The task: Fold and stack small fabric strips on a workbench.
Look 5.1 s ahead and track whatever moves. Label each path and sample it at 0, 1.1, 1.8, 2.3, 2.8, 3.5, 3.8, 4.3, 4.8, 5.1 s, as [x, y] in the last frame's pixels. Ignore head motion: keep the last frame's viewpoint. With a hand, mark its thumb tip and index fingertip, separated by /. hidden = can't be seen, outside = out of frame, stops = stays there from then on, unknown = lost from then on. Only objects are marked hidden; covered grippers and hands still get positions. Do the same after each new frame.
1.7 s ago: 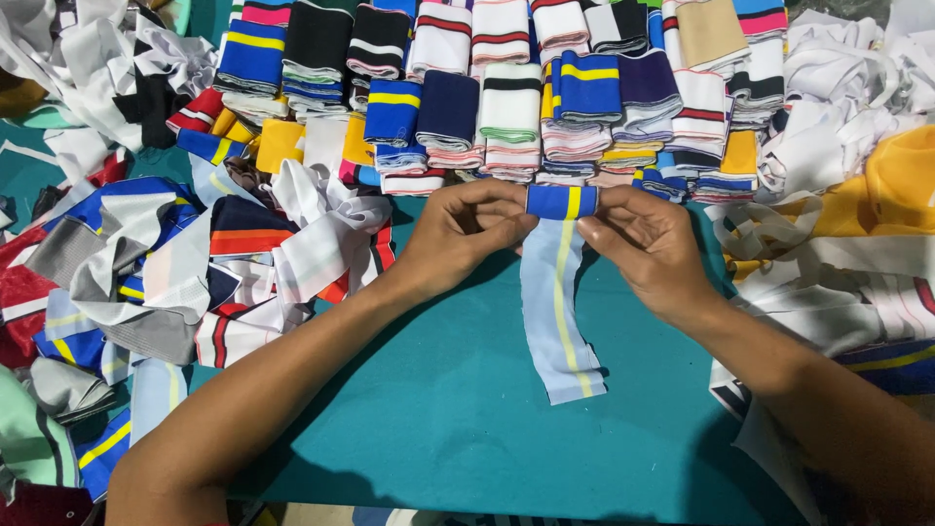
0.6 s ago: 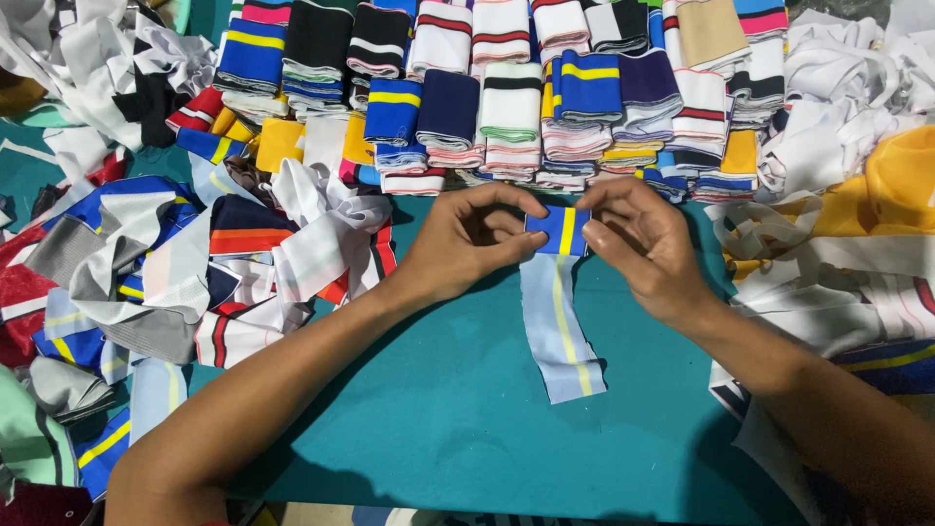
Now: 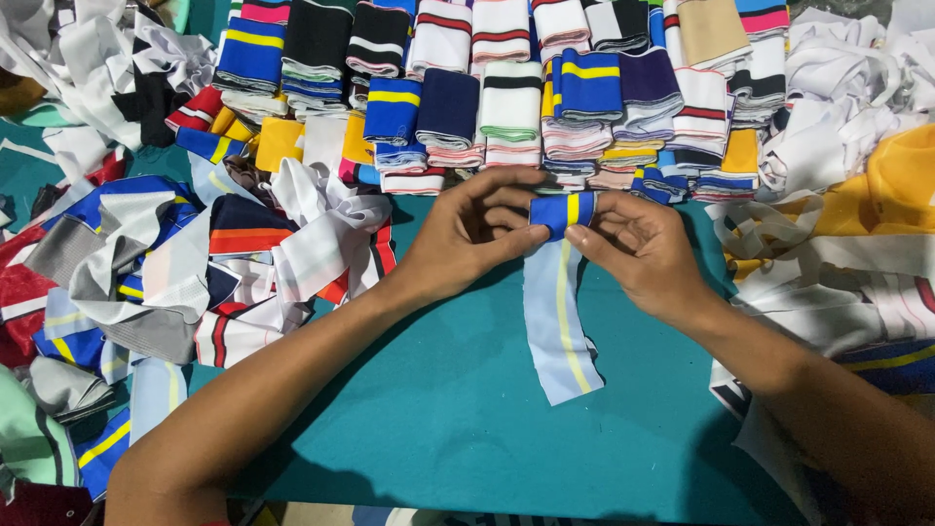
left hand: [544, 235]/[543, 176] [530, 223]/[540, 198] [530, 232]/[541, 215] [534, 232]/[539, 193] [547, 242]/[551, 218] [539, 227]/[547, 202] [531, 228]/[544, 209] [531, 238]/[547, 228] [527, 239]/[550, 222] [545, 246]/[552, 212]
right hand: [572, 234]/[564, 220] [579, 225]/[575, 205] [598, 223]/[581, 224] [568, 237]/[561, 222] [572, 227]/[569, 214] [575, 228]/[570, 207] [579, 233]/[576, 209] [588, 230]/[579, 217] [577, 230]/[579, 215] [574, 234]/[579, 214]

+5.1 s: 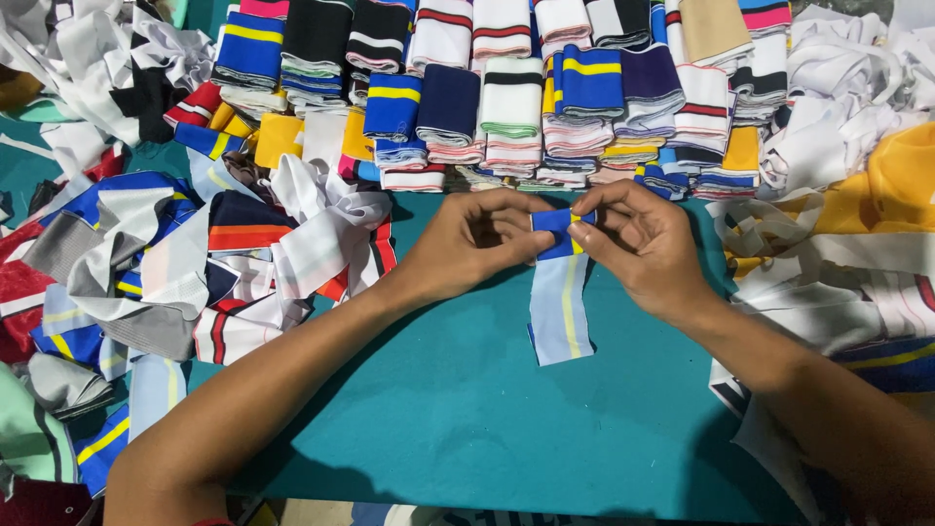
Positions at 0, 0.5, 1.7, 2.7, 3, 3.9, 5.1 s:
blue fabric strip with yellow stripe: [560, 275] [555, 261] [556, 249] [557, 261] [553, 252] stops
left hand: [546, 243]/[553, 209] [532, 223]/[539, 198] [536, 227]/[546, 202] [545, 245]/[554, 212] [537, 234]/[549, 204] [540, 237]/[543, 212] [547, 239]/[552, 197]
right hand: [574, 232]/[580, 211] [566, 234]/[559, 224] [574, 225]/[567, 204] [573, 236]/[577, 212] [573, 232]/[566, 203] [572, 220]/[561, 211] [574, 231]/[571, 212]

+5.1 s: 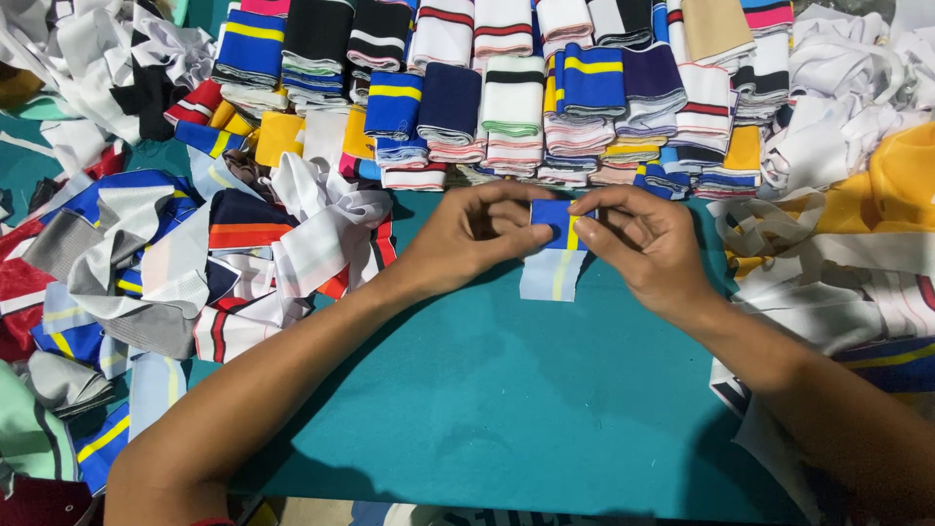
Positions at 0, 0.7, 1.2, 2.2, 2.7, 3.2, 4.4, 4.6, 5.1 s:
blue fabric strip with yellow stripe: [555, 244] [557, 227] [558, 221] [554, 236] [556, 230] [557, 216] [559, 230] stops
left hand: [549, 236]/[555, 194] [548, 241]/[553, 206] [536, 229]/[546, 198] [526, 207]/[544, 200] [540, 237]/[549, 199] stops
right hand: [576, 228]/[573, 209] [570, 224]/[560, 210] [572, 221]/[566, 198] [593, 216]/[565, 202] [571, 229]/[569, 196] [570, 226]/[561, 210] [573, 226]/[565, 202] [577, 219]/[570, 207] [574, 226]/[572, 205]

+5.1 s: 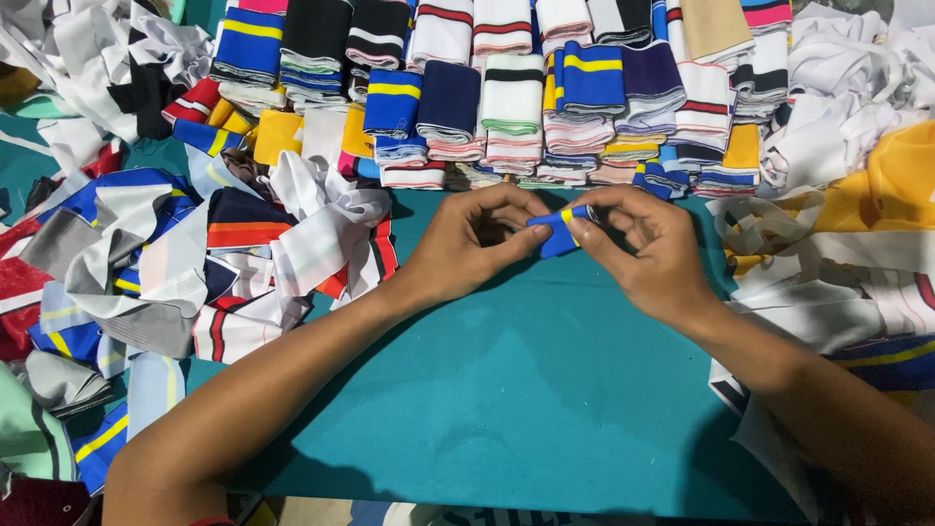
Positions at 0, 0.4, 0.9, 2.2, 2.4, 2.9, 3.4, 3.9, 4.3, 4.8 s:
blue fabric strip with yellow stripe: [561, 231] [619, 209] [711, 85] [695, 89] stops
white fabric strip with red and black edge: [332, 234] [332, 234] [332, 234] [332, 234] [347, 271] [337, 295] [444, 288] [529, 281] [524, 276] [548, 257]
left hand: [546, 234]/[553, 211] [549, 252]/[555, 226] [545, 251]/[551, 228] [396, 244]/[386, 213] [332, 230]/[350, 207] [526, 270]/[519, 270] [585, 295]/[602, 304] [503, 275]/[502, 259] [505, 280]/[490, 268] [467, 303]/[462, 285]
right hand: [572, 225]/[571, 204] [629, 200]/[622, 186] [707, 58]/[692, 55] [544, 275]/[543, 264] [542, 280]/[543, 273] [584, 254]/[570, 252] [607, 225]/[586, 217] [571, 274]/[560, 248] [583, 271]/[542, 274] [616, 269]/[602, 234]

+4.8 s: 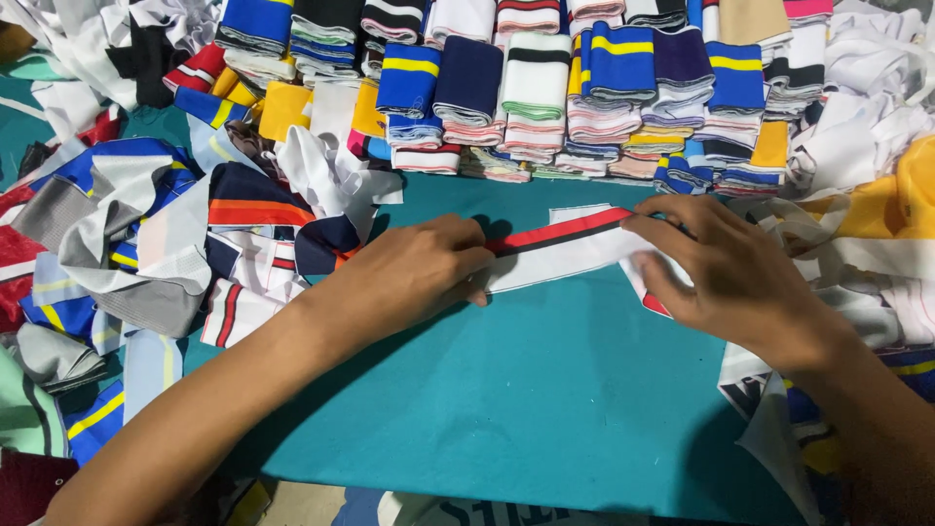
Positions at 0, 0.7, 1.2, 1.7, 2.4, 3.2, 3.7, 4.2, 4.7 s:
white fabric strip with red and black edge: [570, 247] [579, 301] [578, 314] [579, 310] [581, 309] [581, 334] [583, 331] [577, 325] [580, 322]
left hand: [485, 290]/[479, 272] [557, 214]/[598, 193] [583, 239]/[579, 239] [558, 379]/[572, 350] [579, 429]/[587, 363] [560, 243]/[548, 208] [575, 225]/[577, 220] [564, 215]/[570, 198] [561, 220]/[571, 206]
right hand: [640, 262]/[627, 225] [585, 357]/[573, 353] [609, 283]/[640, 291] [602, 265]/[578, 224] [588, 269]/[579, 220] [611, 216]/[597, 213] [610, 230]/[613, 190] [599, 240]/[595, 214] [606, 231]/[598, 221]

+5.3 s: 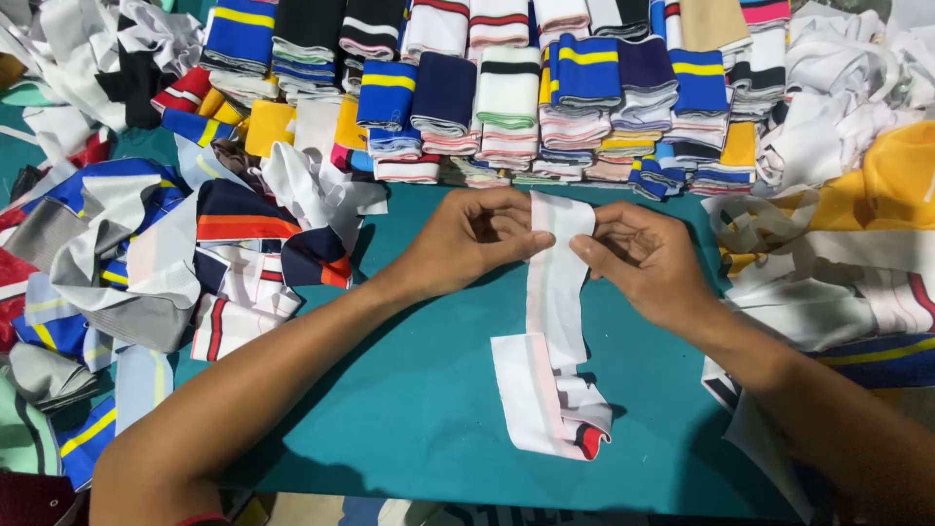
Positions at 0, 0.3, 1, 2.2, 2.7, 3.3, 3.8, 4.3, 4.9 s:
left hand: [547, 242]/[550, 225] [540, 236]/[544, 229] [539, 244]/[548, 234] [550, 245]/[557, 217] [546, 237]/[557, 222] [530, 208]/[542, 212] [544, 237]/[552, 224] [538, 229]/[550, 216] [544, 239]/[553, 220]
right hand: [579, 244]/[573, 229] [575, 243]/[570, 228] [583, 243]/[574, 232] [577, 244]/[575, 225] [581, 243]/[577, 232] [589, 233]/[585, 227] [595, 230]/[585, 208] [578, 240]/[568, 239] [587, 236]/[581, 225]

